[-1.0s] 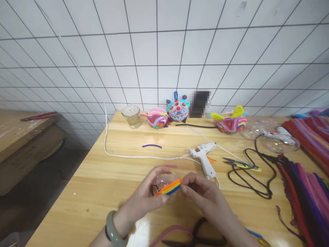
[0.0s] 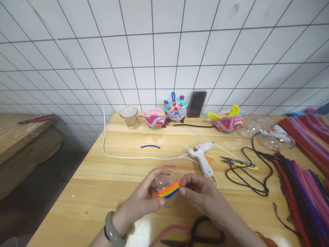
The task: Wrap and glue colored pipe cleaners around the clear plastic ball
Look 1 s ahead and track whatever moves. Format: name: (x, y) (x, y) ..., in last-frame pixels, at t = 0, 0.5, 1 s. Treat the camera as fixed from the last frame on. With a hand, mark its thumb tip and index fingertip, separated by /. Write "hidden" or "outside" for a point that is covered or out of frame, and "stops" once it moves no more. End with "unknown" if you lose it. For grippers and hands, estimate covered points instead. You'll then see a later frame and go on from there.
right hand: (177, 188)/(180, 189) (178, 189)/(182, 187) (176, 189)/(174, 178)

